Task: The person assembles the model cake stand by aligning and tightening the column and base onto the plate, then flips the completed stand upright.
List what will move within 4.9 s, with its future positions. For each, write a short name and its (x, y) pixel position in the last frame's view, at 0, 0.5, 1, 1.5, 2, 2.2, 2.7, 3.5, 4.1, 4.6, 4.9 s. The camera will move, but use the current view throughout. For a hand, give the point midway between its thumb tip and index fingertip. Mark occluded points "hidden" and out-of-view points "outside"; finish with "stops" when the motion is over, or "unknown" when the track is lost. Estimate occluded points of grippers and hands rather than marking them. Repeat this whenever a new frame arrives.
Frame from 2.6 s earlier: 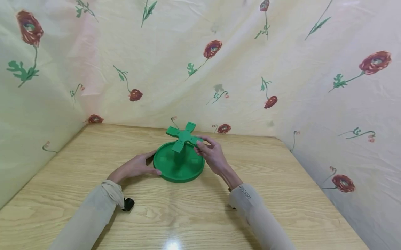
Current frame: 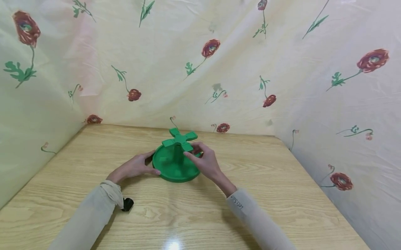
right hand: (193, 150) (191, 150) (201, 145) (204, 139) (202, 137) (202, 138) (202, 142) (200, 147) (196, 150) (206, 142) (203, 140)

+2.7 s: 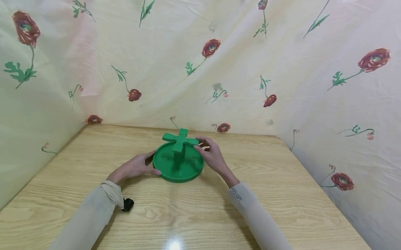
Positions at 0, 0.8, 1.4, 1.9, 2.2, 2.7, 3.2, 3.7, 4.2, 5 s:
right hand: (202, 142) (200, 147) (196, 150) (207, 142) (204, 140) (202, 142) (200, 146) (198, 149) (197, 151) (203, 140)

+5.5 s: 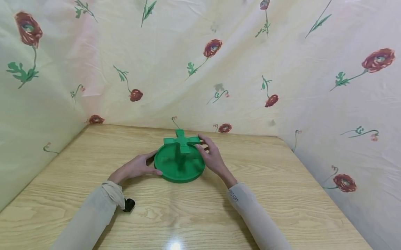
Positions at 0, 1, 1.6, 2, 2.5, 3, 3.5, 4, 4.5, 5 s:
right hand: (204, 140) (202, 146) (199, 151) (207, 145) (205, 142) (204, 145) (202, 148) (203, 149) (210, 153) (208, 164)

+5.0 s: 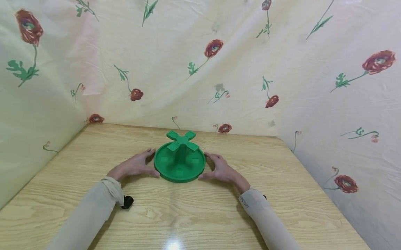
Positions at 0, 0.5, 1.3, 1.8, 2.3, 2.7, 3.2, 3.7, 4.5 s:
green round plate with column: (180, 162) (180, 163) (181, 160) (187, 144) (192, 138) (194, 146) (191, 151) (191, 153) hidden
green cross-shaped base: (182, 140) (182, 140) (183, 135) (188, 120) hidden hidden hidden (189, 179) hidden
right hand: (208, 164) (207, 164) (208, 160) (216, 145) (222, 132) (225, 139) (221, 144) (219, 148) unknown

